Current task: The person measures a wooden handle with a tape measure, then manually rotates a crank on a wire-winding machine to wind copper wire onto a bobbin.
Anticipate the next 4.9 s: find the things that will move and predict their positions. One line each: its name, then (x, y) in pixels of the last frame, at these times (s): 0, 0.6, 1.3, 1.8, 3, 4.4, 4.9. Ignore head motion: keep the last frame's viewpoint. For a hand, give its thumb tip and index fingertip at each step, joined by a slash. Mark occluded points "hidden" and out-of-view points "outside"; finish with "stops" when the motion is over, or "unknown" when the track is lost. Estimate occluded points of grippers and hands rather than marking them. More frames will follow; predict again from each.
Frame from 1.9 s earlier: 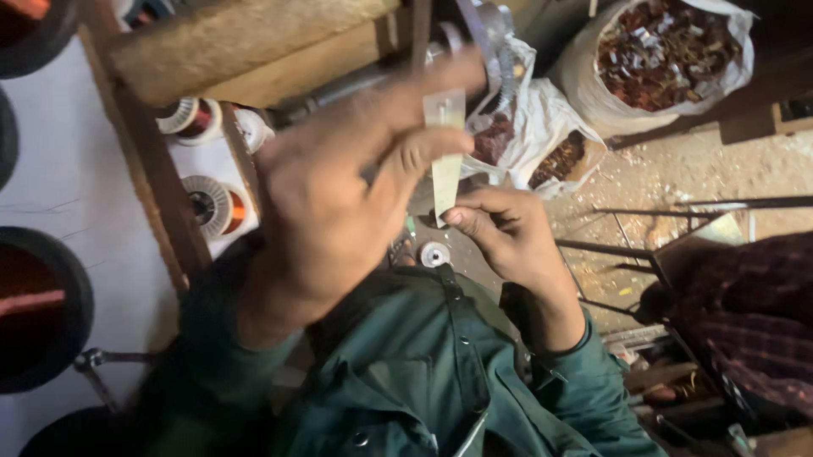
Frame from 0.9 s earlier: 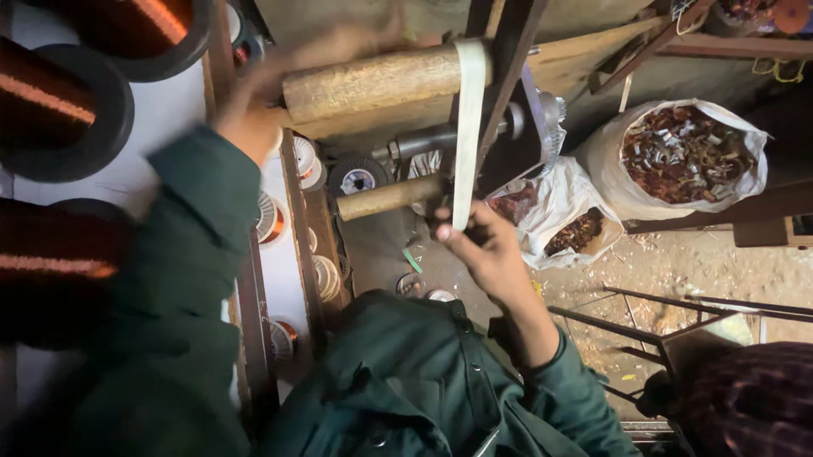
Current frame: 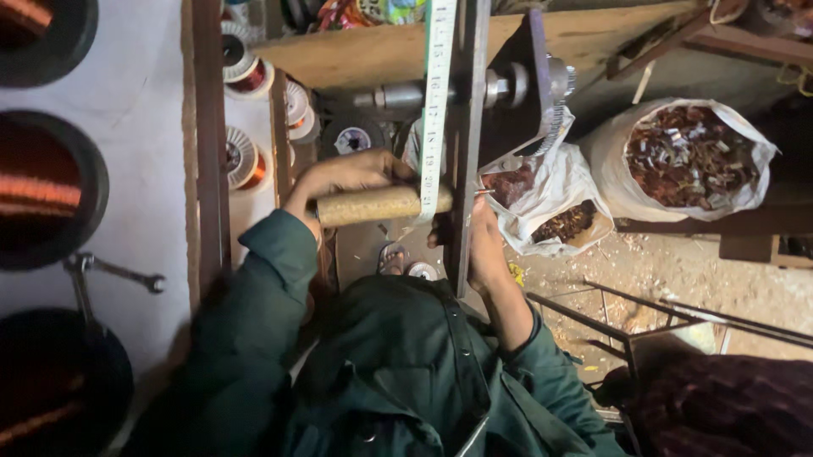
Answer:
white and green tape measure: (436, 108) (434, 120) (446, 125) (445, 125) (447, 135) (446, 128) (450, 117)
metal winding arm: (467, 127) (465, 147) (472, 153) (473, 158) (473, 164) (474, 167) (479, 162)
left hand: (402, 196)/(417, 192) (413, 221)/(409, 213) (430, 242)/(435, 214) (444, 238)/(438, 224) (428, 212)/(410, 187) (444, 226)/(438, 202) (448, 217)/(393, 192)
right hand: (487, 200)/(454, 206) (486, 189)/(457, 217) (496, 198)/(452, 218) (499, 196)/(440, 209) (500, 199)/(443, 231) (499, 205)/(443, 236) (500, 210)/(446, 239)

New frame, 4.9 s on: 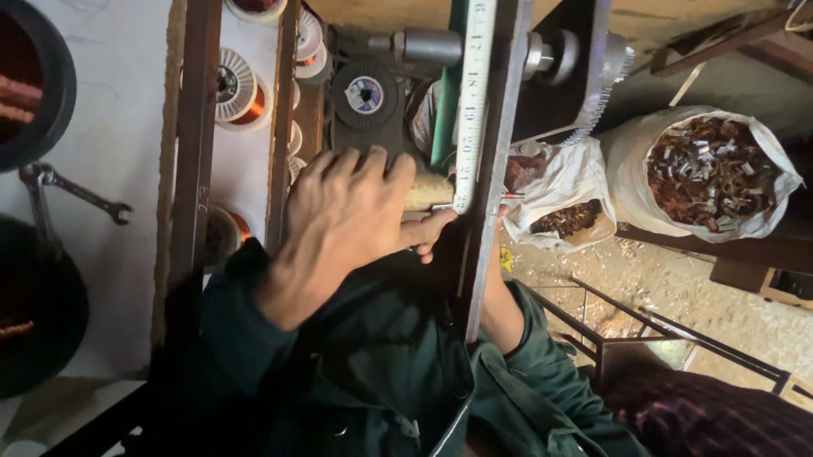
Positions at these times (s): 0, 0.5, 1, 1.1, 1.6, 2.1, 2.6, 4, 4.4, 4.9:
white and green tape measure: (473, 104) (478, 99) (475, 107) (472, 116) (469, 126) (468, 142) (463, 133) (462, 135) (460, 106) (452, 118)
metal winding arm: (493, 159) (497, 154) (492, 163) (492, 166) (492, 170) (491, 180) (491, 180) (488, 186) (484, 168) (477, 174)
left hand: (449, 218)/(393, 177) (447, 223)/(411, 180) (430, 240)/(444, 214) (431, 247)/(440, 219) (418, 229)/(433, 201) (442, 211)/(405, 167) (443, 218)/(380, 188) (434, 200)/(386, 182) (433, 204)/(424, 190) (432, 201)/(401, 173)
right hand: (504, 212)/(441, 233) (510, 219)/(430, 243) (513, 207)/(442, 228) (516, 209)/(442, 229) (513, 210)/(451, 239) (514, 206)/(449, 229) (511, 216)/(449, 241) (491, 203)/(476, 197) (487, 209)/(482, 186) (484, 210)/(457, 214)

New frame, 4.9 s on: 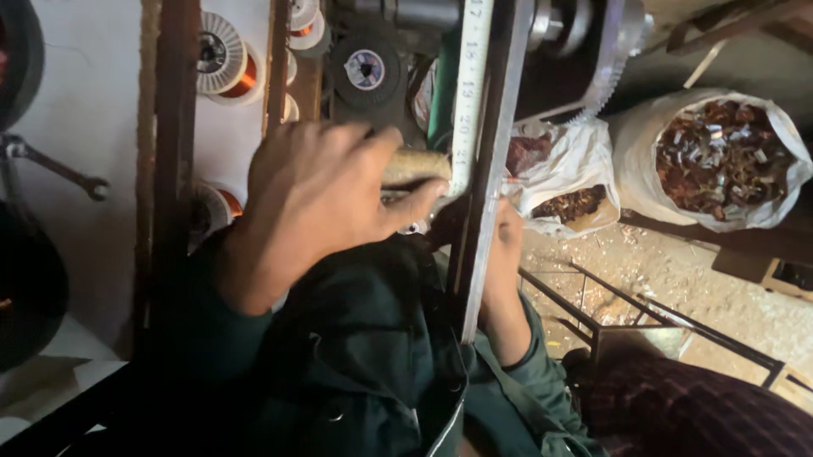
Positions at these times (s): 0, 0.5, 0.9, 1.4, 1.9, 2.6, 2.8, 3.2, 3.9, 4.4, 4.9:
white and green tape measure: (469, 95) (473, 127) (475, 117) (498, 56) (483, 164) (795, 124) (682, 51) outside hidden hidden hidden
metal winding arm: (490, 159) (501, 172) (498, 164) (524, 75) (639, 16) hidden hidden hidden outside (494, 91) outside
wooden handle peg: (387, 165) (397, 160) (402, 160) (369, 121) (363, 145) (363, 145) (363, 145) (367, 94) outside hidden hidden
winding machine crank handle: hidden hidden hidden hidden hidden (589, 145) (589, 145) (589, 145) (589, 145) (589, 145) (604, 84)
left hand: (442, 186)/(410, 155) (440, 182)/(393, 166) (451, 177)/(426, 143) (457, 142)/(455, 131) (587, 291)/(613, 251) outside/(799, 132) outside outside (453, 149)/(441, 108) (432, 217)/(478, 234) (406, 237)/(422, 224)
right hand: (496, 198)/(466, 201) (470, 204)/(448, 217) (469, 200)/(447, 204) (466, 223)/(483, 192) (557, 324)/(555, 314) outside/(739, 95) (689, 107)/(627, 99) (629, 170)/(618, 159) (554, 215)/(544, 204) (590, 135)/(626, 84) (594, 97)/(599, 91)

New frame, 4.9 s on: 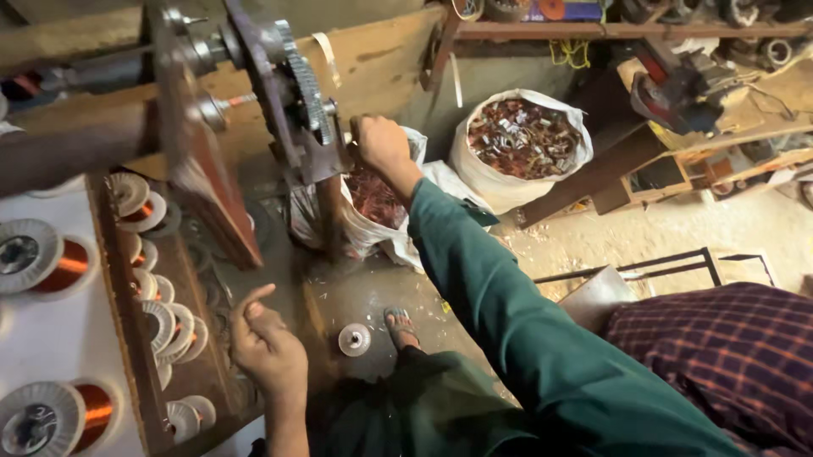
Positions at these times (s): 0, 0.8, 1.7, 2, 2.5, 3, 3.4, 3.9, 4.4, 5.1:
metal winding arm: (197, 140) (270, 101) (263, 78) (205, 141) (257, 78) (300, 133) (269, 83) (245, 77) (255, 83) (292, 122)
winding machine crank handle: (360, 132) (362, 150) (374, 120) (357, 88) (362, 82) (362, 88) (366, 133) (381, 159) (363, 99) (364, 135)
copper wire: hidden hidden hidden hidden (233, 100) (247, 120) (234, 87) (218, 90) (208, 91) (221, 98)
left hand: (261, 305)/(275, 290) (289, 304)/(293, 300) (295, 316)/(302, 299) (283, 308)/(295, 304) (319, 322)/(323, 319) (317, 327)/(324, 325) (313, 333)/(322, 327) (305, 333)/(315, 328) (310, 331)/(323, 329) (312, 325)/(324, 325)
right hand: (367, 145)/(368, 140) (352, 150)/(363, 144) (373, 114)/(377, 114) (365, 87)/(367, 89) (362, 77)/(370, 75) (355, 75)/(365, 79) (354, 122)/(366, 123) (378, 153)/(391, 149) (366, 96)/(367, 90) (356, 127)/(366, 128)

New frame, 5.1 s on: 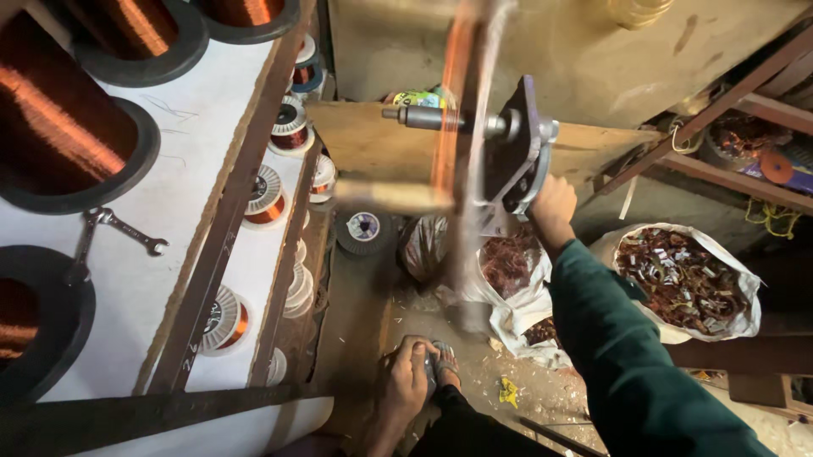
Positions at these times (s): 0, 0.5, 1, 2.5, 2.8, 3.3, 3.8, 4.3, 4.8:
metal winding arm: (475, 152) (483, 113) (473, 148) (475, 115) (474, 114) (475, 116) (473, 155) (469, 118) (479, 120)
winding machine crank handle: (539, 197) (560, 230) (562, 152) (559, 153) (546, 196) (570, 225) (569, 148) (548, 203) (579, 198)
copper wire: (447, 114) (468, 118) (446, 119) (446, 97) (445, 98) (462, 113) (447, 131) (445, 121) (453, 124)
right hand: (533, 185)/(540, 190) (553, 224)/(565, 223) (569, 141)/(564, 138) (563, 139)/(562, 144) (540, 185)/(545, 189) (572, 218)/(570, 211) (575, 139)/(570, 138) (550, 191)/(551, 195) (586, 192)/(578, 187)

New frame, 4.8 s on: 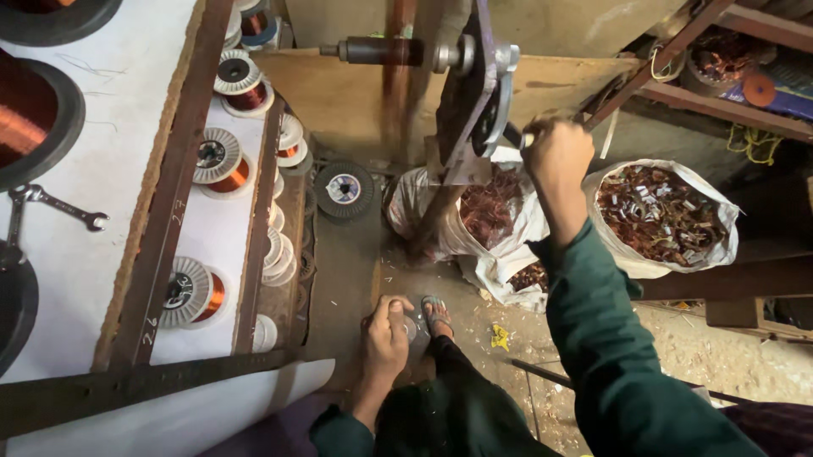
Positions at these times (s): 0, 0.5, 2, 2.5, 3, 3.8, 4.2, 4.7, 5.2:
metal winding arm: (426, 70) (431, 72) (431, 71) (429, 60) (435, 110) (440, 111) (443, 85) (440, 100) (436, 91)
winding machine crank handle: (532, 140) (524, 101) (515, 118) (520, 172) (534, 101) (515, 167) (539, 136) (524, 94) (516, 164)
copper wire: (396, 74) (409, 76) (398, 67) (404, 63) (399, 88) (401, 82) (415, 84) (403, 78) (403, 78)
right hand: (538, 132)/(531, 128) (525, 85)/(524, 89) (511, 102)/(517, 107) (513, 161)/(518, 162) (540, 95)/(532, 86) (512, 154)/(519, 156) (539, 128)/(535, 119) (523, 75)/(528, 82) (509, 150)/(514, 152)

